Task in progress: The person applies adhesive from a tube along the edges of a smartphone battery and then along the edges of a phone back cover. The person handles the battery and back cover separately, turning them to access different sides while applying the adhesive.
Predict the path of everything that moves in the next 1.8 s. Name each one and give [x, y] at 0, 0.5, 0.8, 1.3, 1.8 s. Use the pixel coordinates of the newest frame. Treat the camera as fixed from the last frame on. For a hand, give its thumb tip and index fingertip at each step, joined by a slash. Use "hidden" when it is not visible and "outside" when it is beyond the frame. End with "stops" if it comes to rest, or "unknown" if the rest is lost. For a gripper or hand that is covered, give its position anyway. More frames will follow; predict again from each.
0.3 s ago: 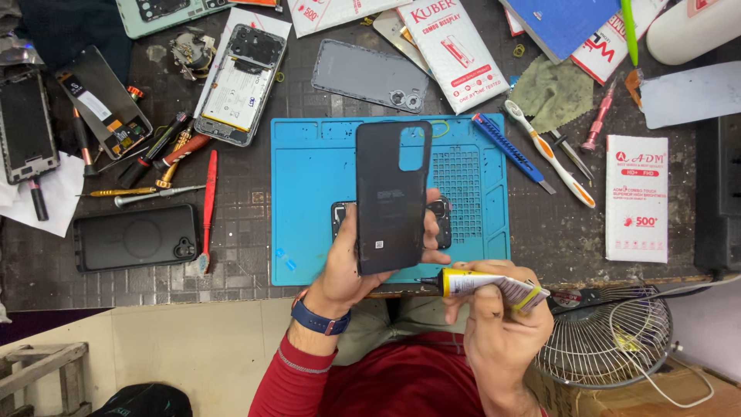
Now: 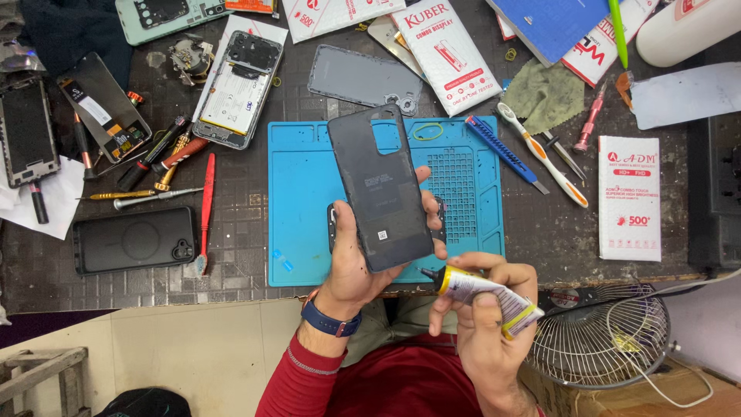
yellow and white adhesive tube: [484, 295] [454, 303] [445, 310] [463, 299] [481, 291]
left hand: [332, 200]/[420, 170] [340, 208]/[423, 169] [335, 215]/[417, 172] [336, 227]/[417, 173] [345, 232]/[427, 186]
right hand: [487, 294]/[486, 283] [454, 289]/[443, 274] [443, 291]/[438, 278] [465, 283]/[459, 269] [483, 279]/[480, 266]

